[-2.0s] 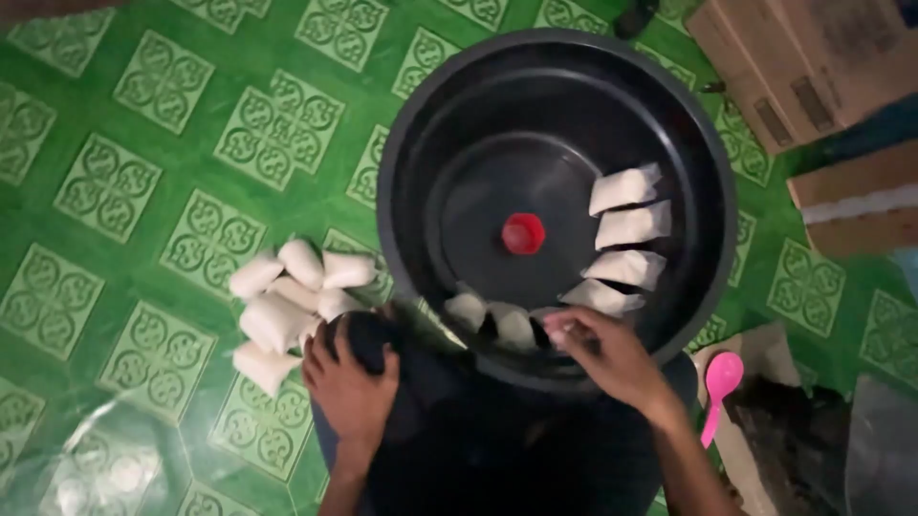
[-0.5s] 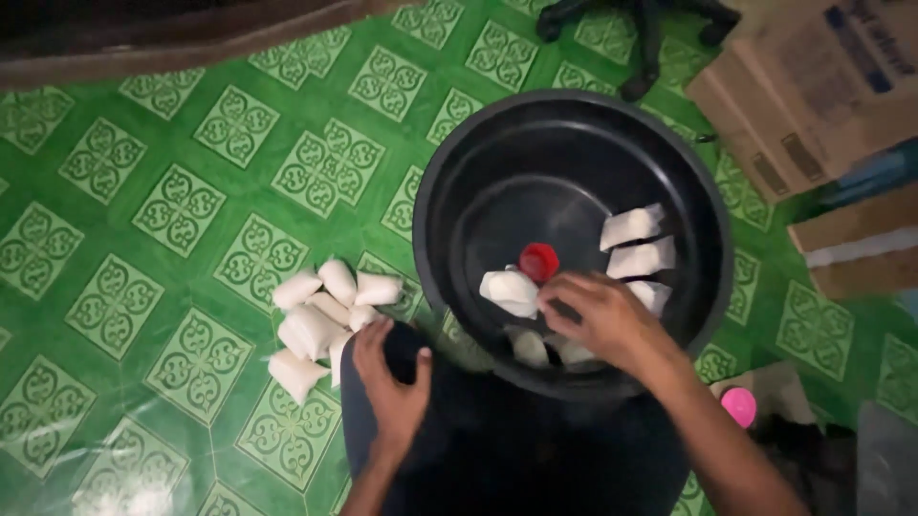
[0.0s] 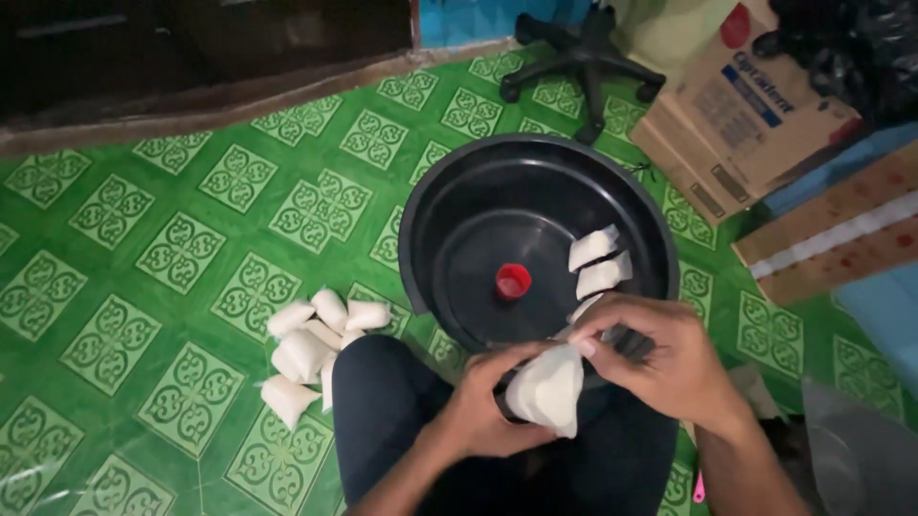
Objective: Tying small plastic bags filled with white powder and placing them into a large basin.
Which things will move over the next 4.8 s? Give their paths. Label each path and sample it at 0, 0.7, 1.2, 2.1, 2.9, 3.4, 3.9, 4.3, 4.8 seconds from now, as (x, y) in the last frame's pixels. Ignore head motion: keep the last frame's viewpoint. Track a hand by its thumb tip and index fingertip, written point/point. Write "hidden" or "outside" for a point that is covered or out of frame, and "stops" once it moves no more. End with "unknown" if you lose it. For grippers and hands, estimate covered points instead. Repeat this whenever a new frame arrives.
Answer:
small plastic bag of white powder: (546, 388) (529, 407) (530, 443) (595, 474) (534, 355) (521, 376) (512, 384) (519, 397) (516, 403)
left hand: (557, 428)/(546, 350) (554, 431)/(540, 384) (559, 452)/(551, 418) (599, 511)/(589, 437) (560, 378)/(525, 328) (546, 441)/(549, 336) (542, 411)/(532, 371) (539, 418)/(528, 377) (547, 415)/(537, 396)
right hand: (587, 352)/(578, 339) (567, 374)/(566, 366) (522, 397)/(548, 375) (592, 398)/(652, 399) (519, 441)/(505, 411) (514, 420)/(502, 399) (581, 340)/(552, 319) (547, 370)/(547, 365) (500, 370)/(541, 353)

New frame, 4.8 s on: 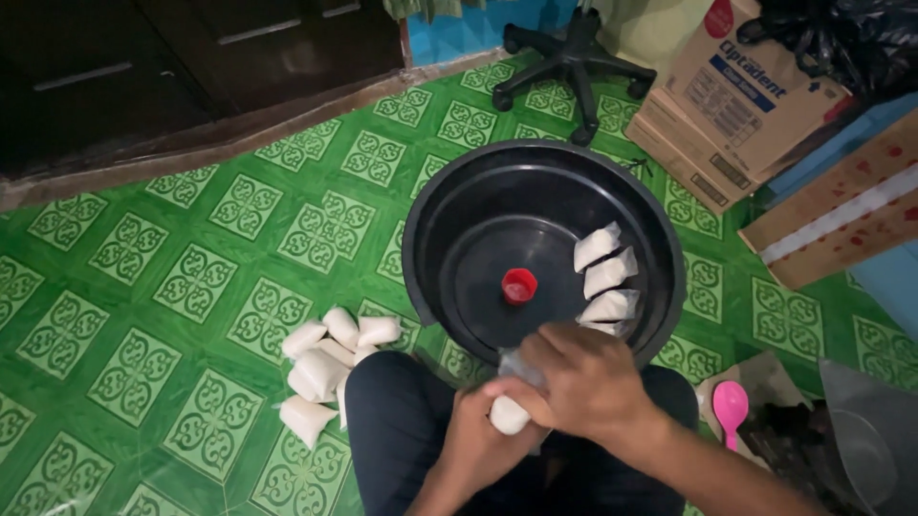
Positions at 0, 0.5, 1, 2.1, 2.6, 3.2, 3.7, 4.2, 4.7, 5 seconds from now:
small plastic bag of white powder: (511, 409) (535, 432) (526, 415) (506, 371) (509, 367) (509, 370) (513, 370) (508, 380) (513, 381) (518, 381)
left hand: (546, 420)/(534, 401) (554, 452)/(545, 422) (547, 434)/(551, 396) (499, 372)/(498, 357) (513, 383)/(501, 322) (471, 375)/(472, 369) (501, 382)/(493, 374) (492, 376)/(487, 374) (493, 372)/(492, 372) (499, 370)/(493, 373)
right hand: (495, 378)/(535, 358) (517, 382)/(556, 378) (519, 383)/(558, 369) (522, 357)/(518, 355) (519, 358)/(519, 358) (523, 355)/(525, 361) (500, 402)/(516, 345) (511, 379)/(533, 383) (537, 378)/(552, 378) (528, 370)/(559, 378)

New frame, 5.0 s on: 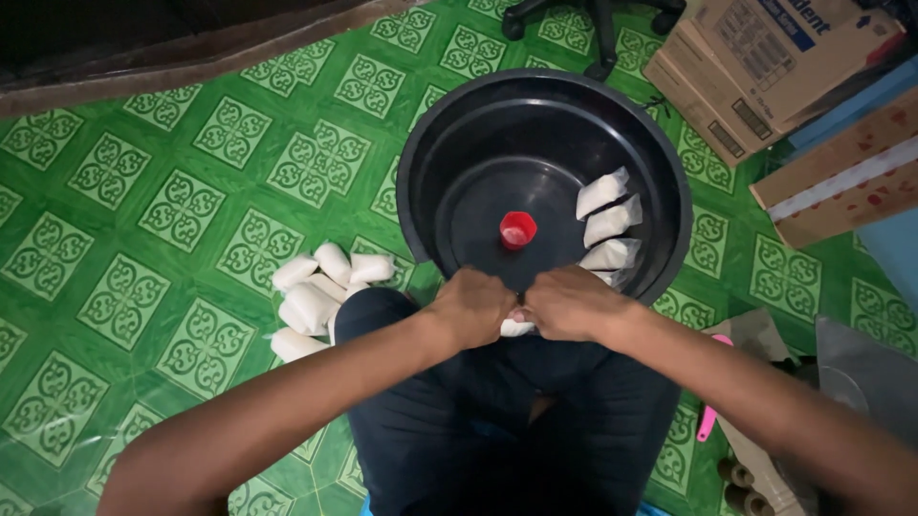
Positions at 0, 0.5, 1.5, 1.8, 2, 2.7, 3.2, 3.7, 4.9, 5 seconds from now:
small plastic bag of white powder: (516, 324) (518, 351) (524, 354) (534, 357) (542, 359) (518, 347) (520, 331) hidden (599, 361) (599, 361)
left hand: (497, 313)/(491, 316) (498, 345)/(485, 352) (517, 338)/(493, 366) (519, 354)/(522, 376) (539, 341)/(541, 373) (525, 330)/(519, 367) (502, 333)/(486, 341) (571, 312)/(562, 307) (552, 340)/(544, 323) (554, 352)/(541, 334)
right hand: (528, 313)/(559, 322) (529, 336)/(560, 345) (529, 339)/(563, 367) (536, 345)/(563, 370) (542, 341)/(565, 366) (539, 342)/(536, 360) (524, 348)/(523, 346) (556, 354)/(576, 353) (627, 296)/(619, 295) (631, 304)/(618, 300)

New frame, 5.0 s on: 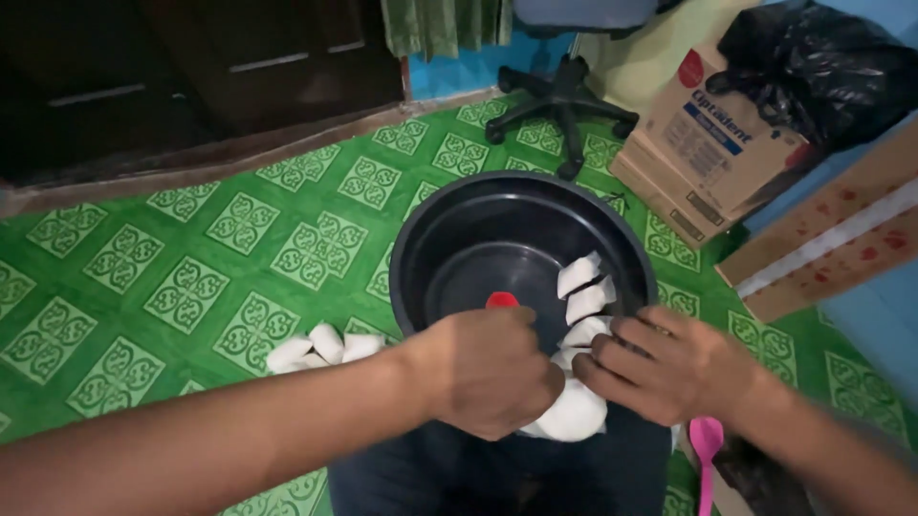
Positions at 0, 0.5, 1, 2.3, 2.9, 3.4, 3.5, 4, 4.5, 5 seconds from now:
small plastic bag of white powder: (569, 409) (551, 429) hidden (514, 375) (494, 376) (498, 380) stops
left hand: (531, 401)/(519, 386) (547, 405)/(524, 422) (557, 346)/(526, 357) (502, 352)/(489, 370) (476, 355)/(486, 383) (499, 381)/(502, 372) (491, 376)/(500, 367) (496, 370)/(486, 368) (503, 376)/(496, 369) (497, 377)/(481, 347)
right hand: (592, 356)/(581, 353) (592, 425)/(605, 418) (557, 361)/(561, 381) (532, 343)/(545, 360) (513, 352)/(519, 380) (506, 366)/(510, 382) (505, 374)/(507, 382) (514, 363)/(513, 359) (511, 372)/(504, 365) (508, 371)/(508, 359)

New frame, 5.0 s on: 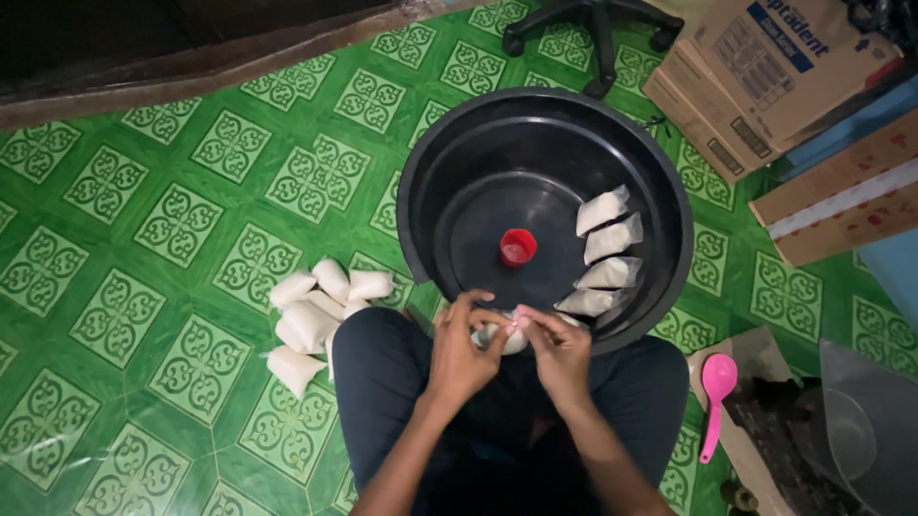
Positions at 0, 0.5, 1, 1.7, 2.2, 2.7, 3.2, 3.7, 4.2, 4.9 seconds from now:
left hand: (510, 332)/(493, 300) (507, 333)/(484, 304) (508, 335)/(495, 328) (512, 337)/(508, 328) (489, 322)/(488, 332) (515, 337)/(504, 303) (504, 335)/(507, 327) (492, 347)/(496, 336) (500, 325)/(504, 322) (512, 333)/(489, 302)
right hand: (521, 324)/(521, 312) (525, 322)/(510, 333) (516, 337)/(526, 332) (515, 328)/(524, 340) (523, 322)/(531, 334) (522, 322)/(517, 313) (518, 322)/(520, 324) (525, 325)/(519, 325) (515, 316)/(524, 332) (516, 325)/(521, 311)

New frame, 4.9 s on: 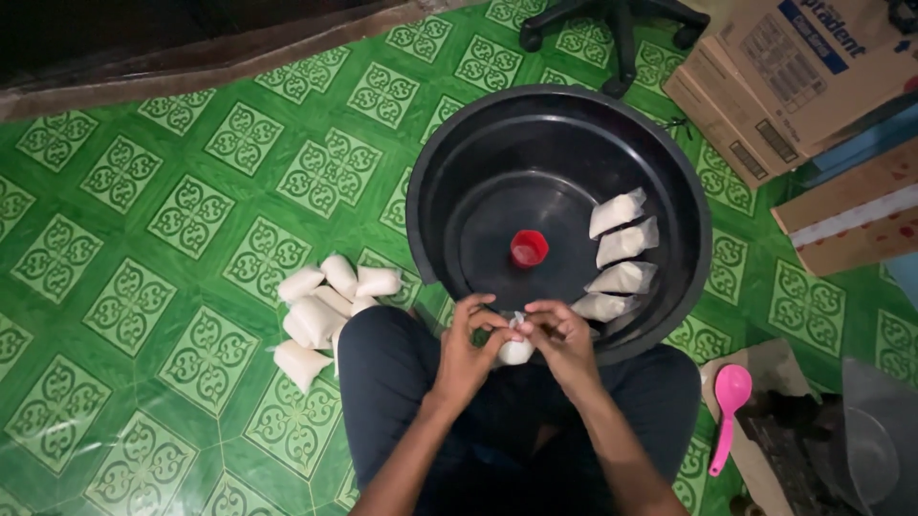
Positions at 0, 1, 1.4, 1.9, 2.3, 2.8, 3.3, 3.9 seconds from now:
small plastic bag of white powder: (514, 345) (515, 340) (514, 341) (508, 342) (511, 344) (505, 338) (508, 334) (454, 334)
left hand: (518, 334)/(496, 302) (508, 327)/(472, 268) (511, 338)/(481, 268) (509, 342)/(494, 292) (511, 337)/(515, 329) (494, 320)/(495, 318) (517, 382)/(501, 312) (430, 325)/(458, 313)
right hand: (522, 326)/(528, 311) (524, 320)/(519, 319) (532, 321)/(522, 328) (525, 332)/(533, 341) (523, 336)/(529, 346) (521, 339)/(522, 340) (525, 349)/(527, 345) (570, 355)/(570, 344)

